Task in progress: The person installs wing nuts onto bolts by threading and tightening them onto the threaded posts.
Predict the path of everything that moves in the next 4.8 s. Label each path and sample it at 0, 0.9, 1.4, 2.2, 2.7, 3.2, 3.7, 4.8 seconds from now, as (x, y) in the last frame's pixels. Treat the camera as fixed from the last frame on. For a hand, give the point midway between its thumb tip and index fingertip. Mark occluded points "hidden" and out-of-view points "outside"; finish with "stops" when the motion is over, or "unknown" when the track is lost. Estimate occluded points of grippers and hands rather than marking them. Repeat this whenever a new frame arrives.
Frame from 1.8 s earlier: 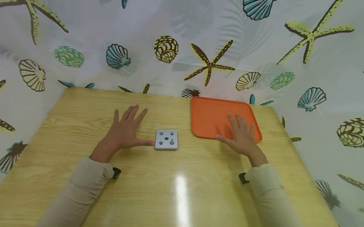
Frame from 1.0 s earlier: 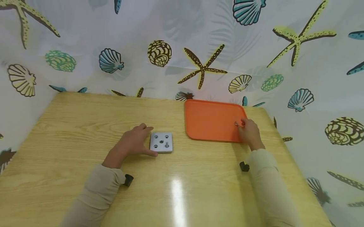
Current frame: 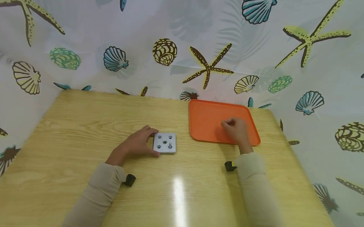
small metal wing nut: hidden (177, 138) (171, 141) (170, 142) stops
right hand: (222, 122) (178, 139) (173, 142) (173, 145) stops

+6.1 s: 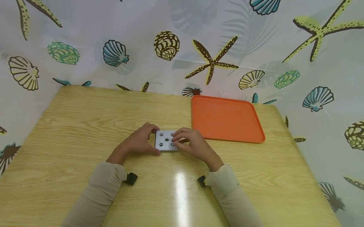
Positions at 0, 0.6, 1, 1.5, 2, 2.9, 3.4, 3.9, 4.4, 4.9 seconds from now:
small metal wing nut: (172, 140) (165, 131) (165, 131) (165, 124) (166, 117) (173, 136) (171, 139) (172, 141) (172, 140) (171, 137)
right hand: (175, 142) (176, 140) (170, 122) (160, 114) (168, 117) (176, 138) (175, 141) (175, 143) (177, 142) (175, 139)

